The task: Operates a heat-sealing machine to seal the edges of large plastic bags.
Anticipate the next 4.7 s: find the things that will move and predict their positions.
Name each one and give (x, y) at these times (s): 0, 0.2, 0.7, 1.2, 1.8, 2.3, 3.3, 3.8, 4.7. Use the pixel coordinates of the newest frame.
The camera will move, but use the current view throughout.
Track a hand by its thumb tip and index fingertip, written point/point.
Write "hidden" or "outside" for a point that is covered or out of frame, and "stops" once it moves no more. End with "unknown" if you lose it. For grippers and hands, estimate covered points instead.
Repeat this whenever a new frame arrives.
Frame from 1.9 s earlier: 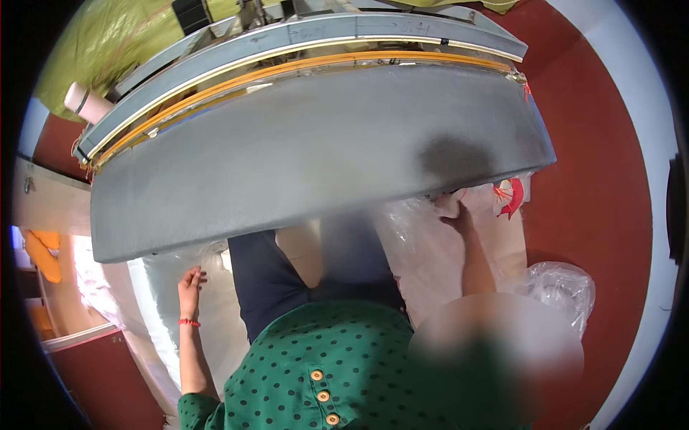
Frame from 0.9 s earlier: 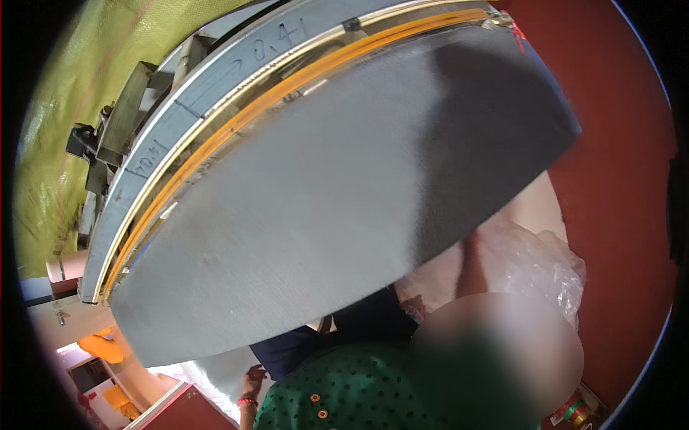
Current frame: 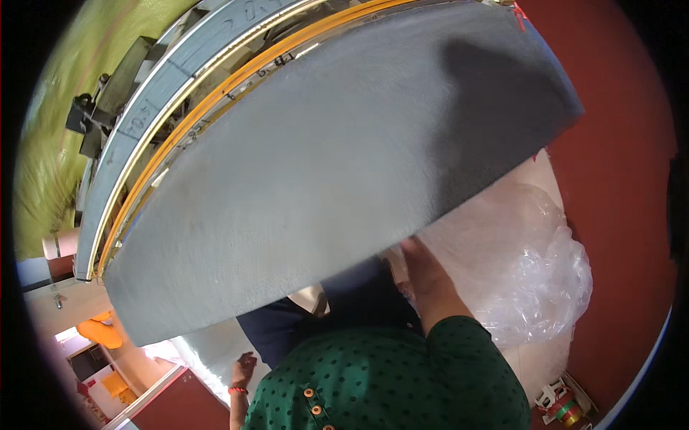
crumpled clear plastic bag: (517, 269) (513, 263) (521, 268) (521, 287) (449, 321) stops
large clear plastic bag: (210, 355) (210, 355) (210, 355) (210, 355) (200, 374) (203, 380) (194, 411) (216, 370) (149, 384)
left hand: (253, 361)/(253, 354) (256, 370)/(255, 364) (257, 363)/(255, 357) (253, 339)/(251, 331) (198, 330)/(193, 326) (231, 360)/(231, 359) (162, 375)/(152, 380) (198, 351)/(197, 350) (115, 357)/(115, 354)
right hand: (427, 218)/(440, 205) (430, 219)/(444, 209) (488, 249)/(500, 248) (598, 322)/(597, 332) (409, 221)/(409, 207) (353, 259)/(343, 251) (351, 306)/(349, 300) (610, 123)/(597, 115) (544, 104)/(538, 101)

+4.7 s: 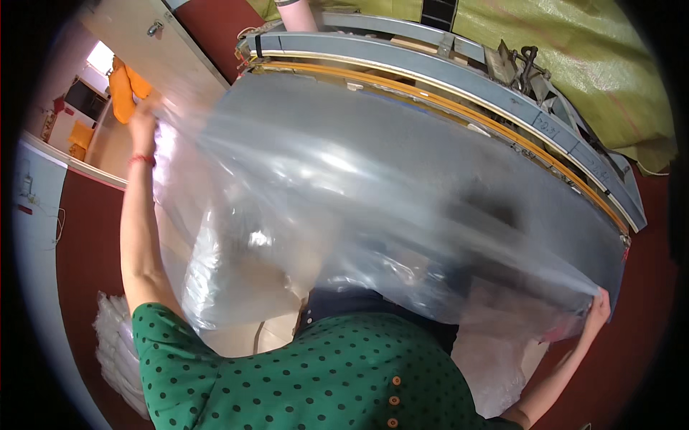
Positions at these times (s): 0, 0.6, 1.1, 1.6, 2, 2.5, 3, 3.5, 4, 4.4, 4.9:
large clear plastic bag: (344, 220) (427, 198) (463, 193) (300, 206) (240, 222) (221, 234) (252, 213) (129, 335) (442, 306) (504, 284) (536, 280)
left hand: (161, 123)/(163, 122) (264, 102)/(257, 91) (220, 103)/(215, 99) (202, 188)/(195, 179) (194, 337)/(190, 339) (168, 321)/(172, 321) (191, 358)/(193, 360) (222, 217)/(233, 216) (245, 35)/(259, 38) (438, 161)/(442, 160) (451, 170)/(456, 170)
right hand: (602, 295)/(600, 293) (641, 286)/(640, 289) (589, 282)/(602, 276) (598, 247)/(605, 237) (586, 192)/(598, 177) (574, 196)/(584, 180) (571, 219)/(575, 206) (354, 222)/(341, 183) (521, 288)/(525, 288) (603, 296)/(599, 299) (583, 317)/(577, 324)

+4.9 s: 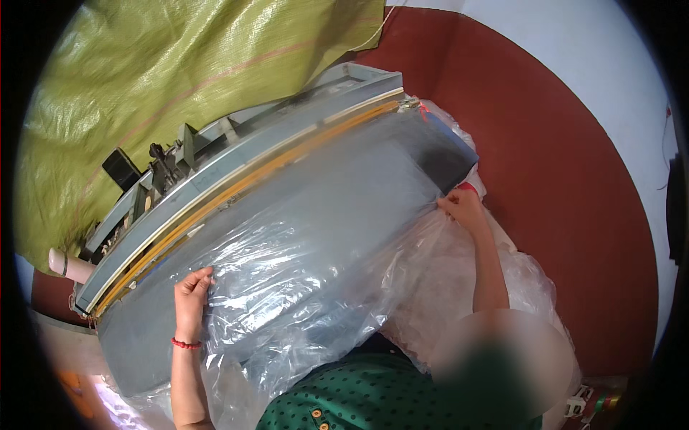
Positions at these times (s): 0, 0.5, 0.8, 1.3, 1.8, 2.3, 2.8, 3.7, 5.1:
large clear plastic bag: (301, 285) (298, 287) (243, 337) (196, 347) (214, 336) (230, 347) (249, 296) (246, 297) (263, 377)
left hand: (207, 277)/(211, 271) (210, 277)/(213, 268) (192, 384)/(196, 373) (118, 365)/(102, 352) (144, 332)/(136, 325) (141, 315)/(138, 317) (107, 309)/(112, 311) (106, 305)/(109, 304) (204, 407)/(204, 405)
right hand: (441, 200)/(446, 207) (394, 144)/(399, 143) (411, 138)/(415, 138) (432, 130)/(440, 132) (444, 127)/(449, 130) (497, 133)/(496, 131) (408, 109)/(411, 112) (392, 104)/(390, 111) (510, 131)/(506, 133)

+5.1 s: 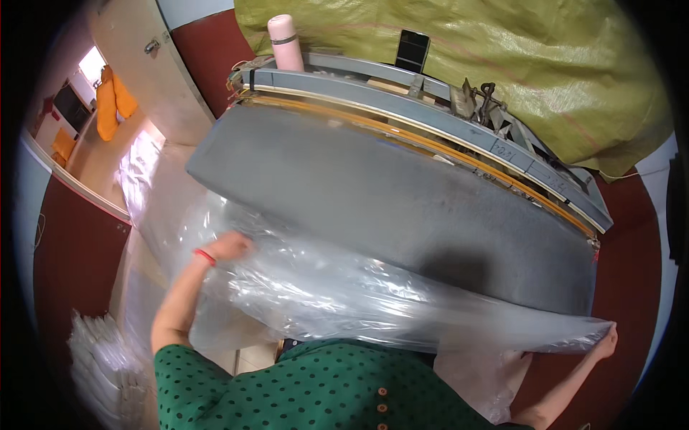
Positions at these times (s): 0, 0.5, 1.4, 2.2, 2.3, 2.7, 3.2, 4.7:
large clear plastic bag: (344, 296) (401, 249) (460, 289) (408, 278) (385, 273) (360, 251) (359, 257) (418, 232)
left hand: (245, 253)/(247, 252) (226, 132)/(221, 124) (560, 287)/(558, 285) (242, 237)/(254, 219) (186, 184)/(189, 172) (294, 215)/(296, 180) (296, 173)/(294, 162) (271, 105)/(271, 105)
right hand: (615, 323)/(612, 322) (588, 286)/(589, 291) (591, 280)/(590, 284) (595, 279)/(596, 284) (593, 278)/(594, 283) (593, 279)/(592, 285) (604, 292)/(603, 291) (596, 238)/(596, 237)

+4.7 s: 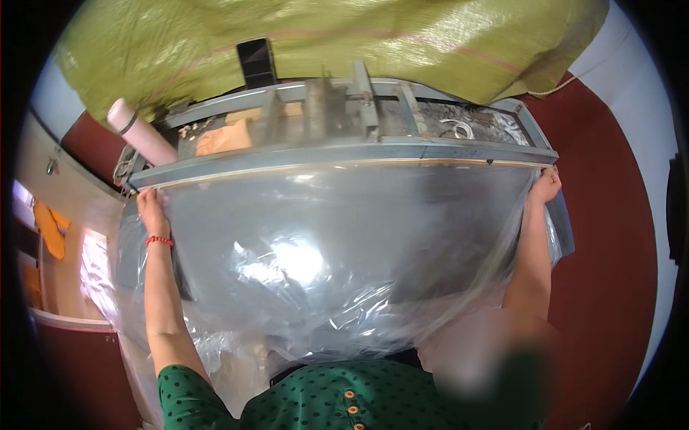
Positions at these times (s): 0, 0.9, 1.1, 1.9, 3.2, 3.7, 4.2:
large clear plastic bag: (328, 263) (300, 303) (313, 304) (322, 316) (336, 281) (336, 329) (296, 363)
left hand: (151, 189)/(151, 188) (215, 299)/(198, 275) (255, 314)/(240, 284) (234, 253)/(226, 254) (182, 184)/(188, 195) (288, 254)/(285, 257) (286, 279)/(273, 281)
right hand: (549, 166)/(548, 165) (508, 199)/(510, 201) (541, 214)/(543, 217) (568, 224)/(566, 221) (520, 171)/(524, 172) (536, 208)/(542, 195) (304, 286)/(303, 289)

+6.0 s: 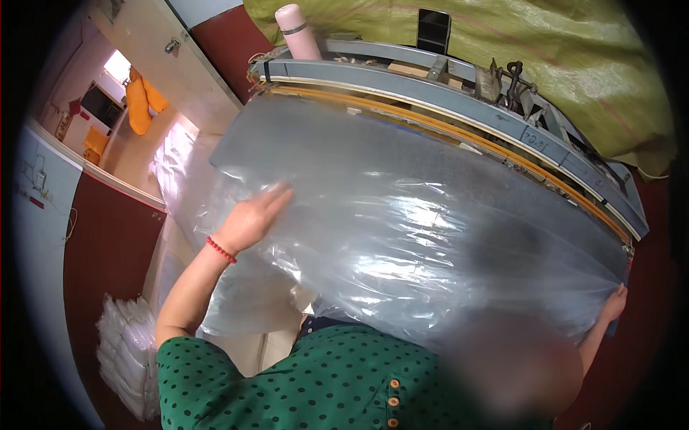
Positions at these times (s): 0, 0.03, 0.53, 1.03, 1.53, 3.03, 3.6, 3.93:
large clear plastic bag: (382, 247) (382, 247) (387, 263) (391, 281) (455, 248) (394, 235) (436, 249) (439, 258)
left hand: (275, 216)/(286, 198) (278, 216)/(287, 196) (319, 225)/(321, 207) (325, 201)/(322, 192) (302, 101)/(305, 109) (259, 152)/(262, 142) (325, 206)/(334, 184) (317, 224)/(327, 198)
right hand: (623, 285)/(622, 289) (623, 284)/(621, 288) (624, 287)/(623, 288) (642, 318)/(640, 312) (631, 255)/(631, 256) (480, 175)/(482, 179) (605, 284)/(605, 289) (608, 293)/(608, 296)

